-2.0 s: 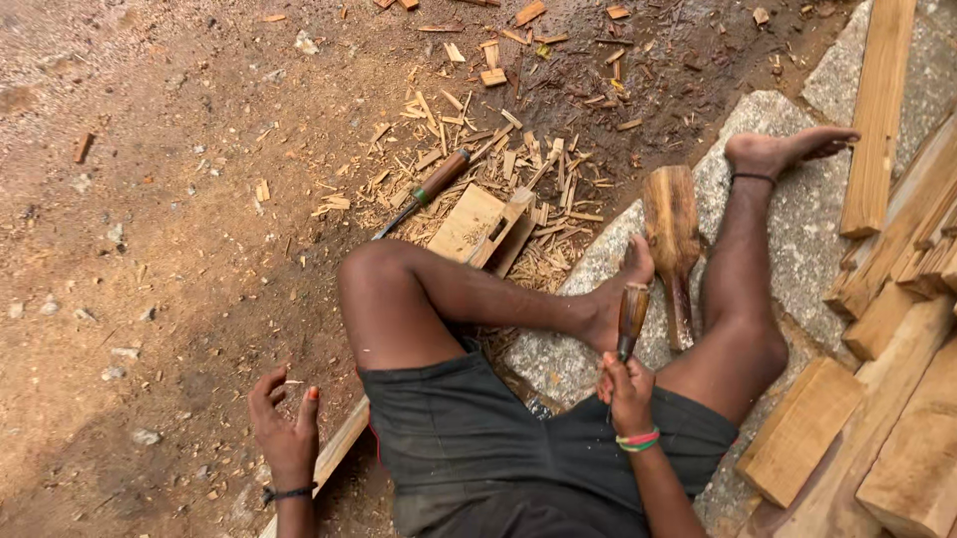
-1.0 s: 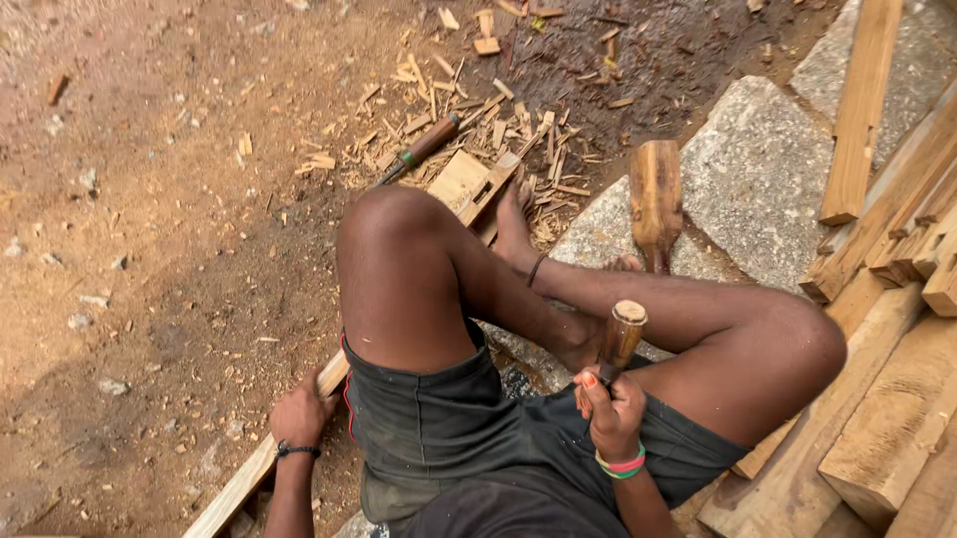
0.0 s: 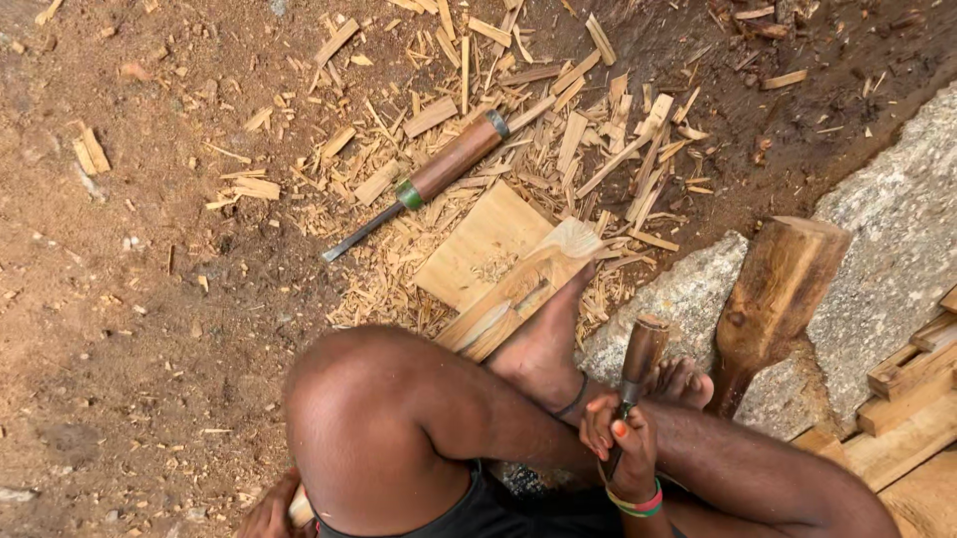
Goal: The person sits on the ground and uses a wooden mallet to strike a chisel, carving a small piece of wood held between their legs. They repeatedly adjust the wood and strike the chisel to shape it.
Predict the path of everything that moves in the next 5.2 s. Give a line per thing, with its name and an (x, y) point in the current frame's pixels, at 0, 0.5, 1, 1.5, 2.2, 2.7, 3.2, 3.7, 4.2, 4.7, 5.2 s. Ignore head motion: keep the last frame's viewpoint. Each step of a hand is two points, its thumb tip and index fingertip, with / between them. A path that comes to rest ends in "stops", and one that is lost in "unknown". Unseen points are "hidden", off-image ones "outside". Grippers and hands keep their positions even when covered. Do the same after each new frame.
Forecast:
long wooden beam with mortise slots: (302, 505) (287, 488) (303, 501) (291, 507) (313, 475) hidden outside outside outside outside outside
wide chisel with brown handle: (631, 389) (619, 367) (624, 380) (717, 479) outside (759, 462) (742, 454) (741, 460) (663, 322) (624, 260) (742, 357)
left hand: (314, 497)/(292, 462) (295, 497)/(273, 465) (311, 508)/(292, 477) (313, 501)/(261, 479) (332, 475)/(287, 469) outside unknown
right hand: (622, 420)/(594, 401) (615, 407)/(577, 380) (616, 420)/(583, 394) (706, 516)/(662, 474) outside (724, 471)/(698, 454) (712, 462)/(689, 452) (715, 479)/(691, 459) (654, 389)/(660, 326) (597, 278)/(591, 267) (745, 340)/(718, 317)

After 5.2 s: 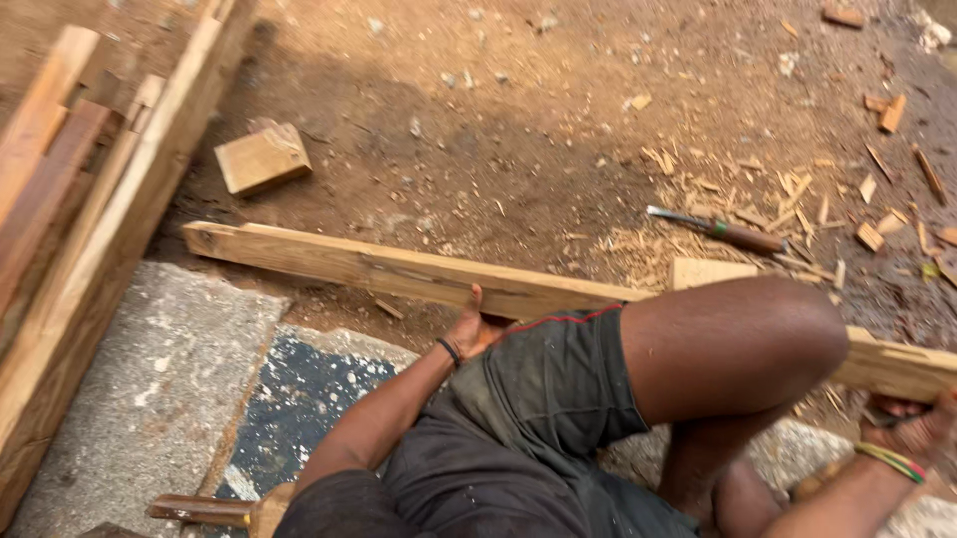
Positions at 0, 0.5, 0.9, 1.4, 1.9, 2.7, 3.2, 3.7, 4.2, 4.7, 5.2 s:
long wooden beam with mortise slots: (531, 296) (493, 242) (545, 247) (532, 245) (476, 273) (532, 256) (528, 256) (515, 259) (523, 241) (511, 256) (756, 287)
wide chisel with brown handle: (920, 423) (948, 316) (943, 298) (809, 293) (947, 349) outside outside outside (885, 426) outside outside
left hand: (468, 280)/(511, 279) (464, 275)/(469, 278) (516, 250)/(526, 190) (508, 265)/(501, 237) (493, 274)/(502, 261) (511, 259)/(528, 248) (502, 258)/(511, 254) (497, 259)/(508, 253) (508, 245)/(515, 236) (511, 265)/(521, 242) (683, 196)/(676, 184)
right hand: (956, 384)/(919, 396) (918, 315)/(892, 316) (893, 297)/(881, 308) (780, 303)/(794, 317) (907, 340)/(899, 342) outside outside/(952, 353) outside (872, 416)/(877, 432) outside outside

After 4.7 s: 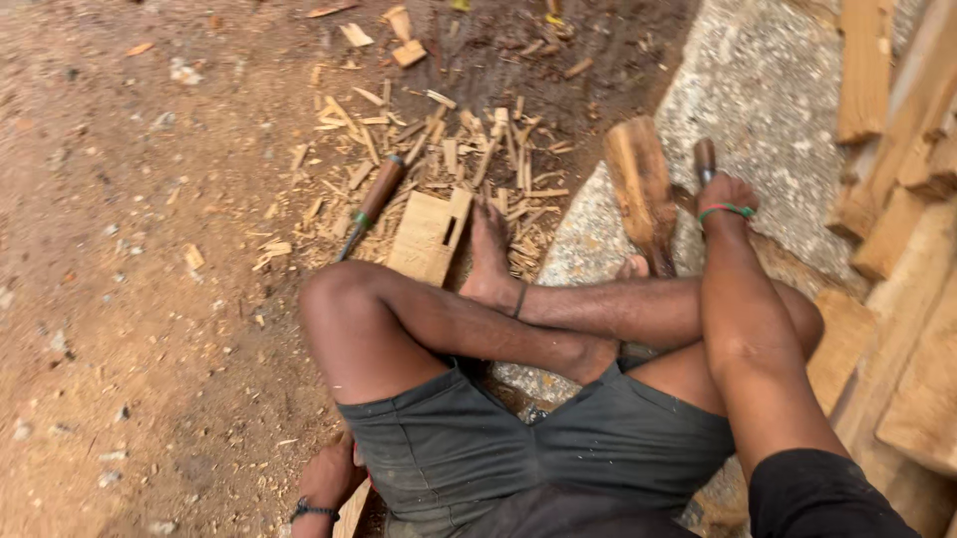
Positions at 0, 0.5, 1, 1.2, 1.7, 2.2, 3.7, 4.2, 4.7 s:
long wooden beam with mortise slots: (359, 475) (330, 461) stops
wide chisel with brown handle: (706, 172) (708, 194) (680, 203) stops
narrow chisel with green band: (368, 212) (368, 212) (368, 212) (368, 212) (394, 196) (425, 141) (418, 194) (458, 193) (460, 192)
wooden mallet: (643, 191) (643, 191) (643, 191) (643, 191) (656, 220) (671, 213) (728, 270) (831, 414) (769, 311)
left hand: (370, 459)/(347, 435) (341, 273)/(326, 268) (387, 185)/(372, 177) (386, 200)/(369, 186) (397, 208)/(376, 189) (433, 175)/(420, 145) (479, 183)/(460, 169) (513, 198)/(484, 185) (511, 199)/(494, 177)
right hand: (704, 190)/(717, 188) (706, 205)/(719, 211) (694, 185)/(713, 178) (725, 208)/(739, 189) (706, 302)/(681, 303) (706, 288)/(701, 307) (673, 384)/(678, 372) (721, 392)/(750, 378) (662, 378)/(675, 375)

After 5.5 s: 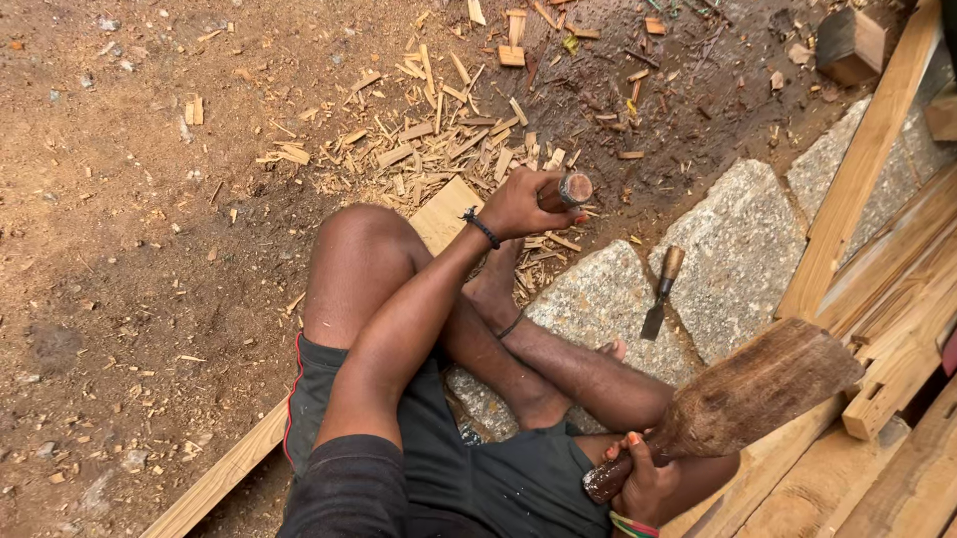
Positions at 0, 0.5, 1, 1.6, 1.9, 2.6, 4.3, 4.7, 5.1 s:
narrow chisel with green band: (550, 199) (553, 193) (548, 188) (555, 212) (553, 216) (491, 207) (485, 202) (505, 230) (502, 224)
wooden mallet: (740, 398) (715, 406) (733, 400) (846, 506) (799, 458) (584, 282) (631, 283) stops
left hand: (581, 220)/(552, 207) (582, 211)/(558, 196) (574, 208)/(562, 195) (568, 239)/(568, 212) (579, 236)/(573, 203) (526, 195)/(515, 196) (519, 206)/(511, 190) (537, 235)/(525, 226) (534, 224)/(524, 214)
right hand: (631, 436)/(668, 417) (612, 446)/(642, 429) (625, 437)/(681, 420) (726, 434)/(754, 444) (664, 416)/(689, 415) (562, 319)/(563, 320) outside outside outside

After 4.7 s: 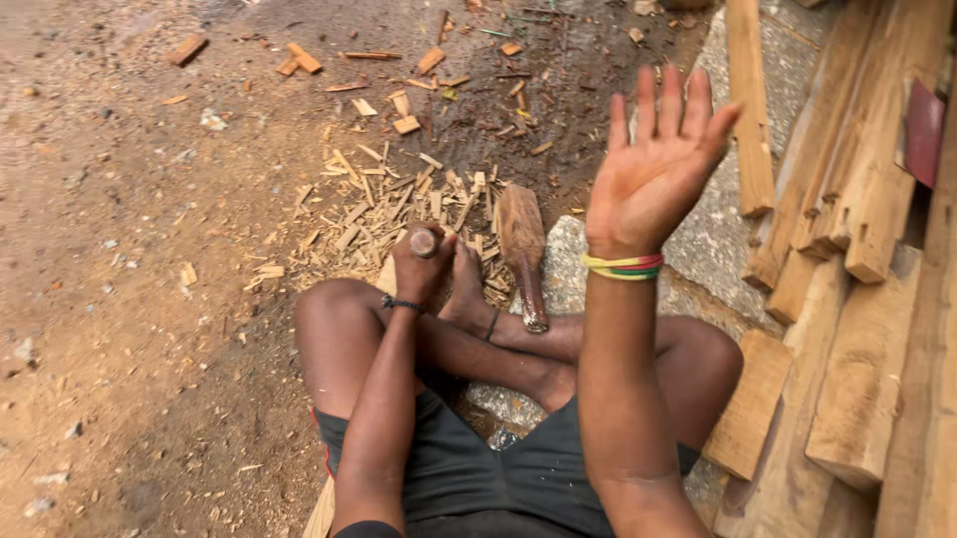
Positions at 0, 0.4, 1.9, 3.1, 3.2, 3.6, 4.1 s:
narrow chisel with green band: (425, 248) (420, 244) (445, 226) (444, 213) (449, 211) (458, 210) (465, 205)
wooden mallet: (522, 244) (522, 244) (524, 230) (579, 265) (577, 266) (571, 264) (563, 266)
left hand: (454, 240)/(441, 237) (446, 232)/(435, 228) (466, 232)/(458, 224) (476, 213)/(460, 207) (479, 213)/(465, 208) (485, 220)/(477, 200) (495, 217)/(484, 201)
right hand: (736, 121)/(690, 59) outside (522, 261)/(525, 281) (554, 326)/(561, 330) (552, 326)/(557, 328) (549, 324)/(555, 328) (544, 330)/(552, 331)

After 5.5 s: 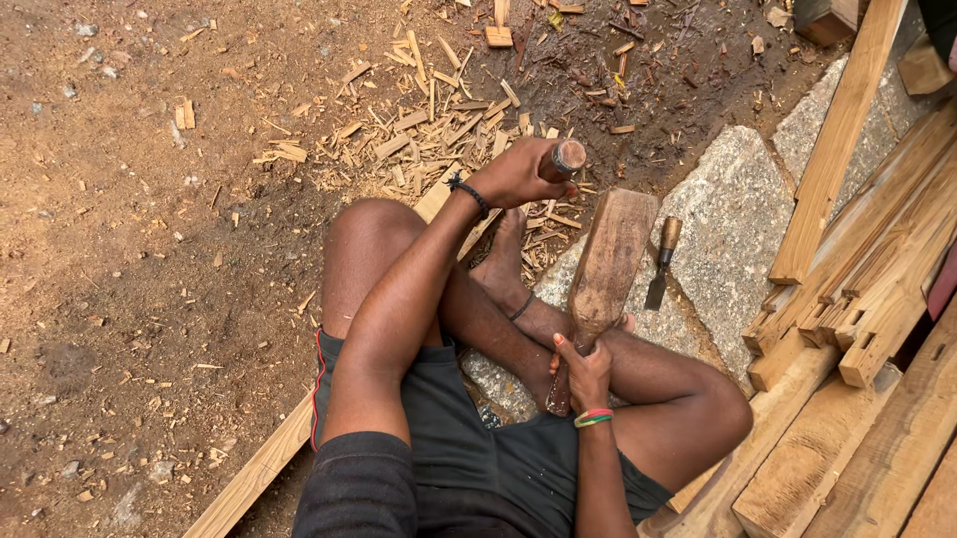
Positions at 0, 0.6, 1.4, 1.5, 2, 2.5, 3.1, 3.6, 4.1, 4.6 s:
narrow chisel with green band: (547, 169) (552, 179) (555, 182) (555, 182) (557, 181) (566, 190) (554, 189) (550, 188) stops
wooden mallet: (607, 276) (837, 363) (707, 208) (620, 227) (870, 333) (829, 297) (844, 377) (858, 307) (801, 266) hidden
right hand: (557, 337)/(570, 337) (707, 348)/(733, 342) (680, 277)/(720, 280) (641, 289)/(674, 281) (772, 304)/(796, 305) (694, 283)/(717, 285) (747, 332)/(776, 335) (666, 276)/(703, 269) (659, 310)/(674, 310) (715, 263)/(755, 256)

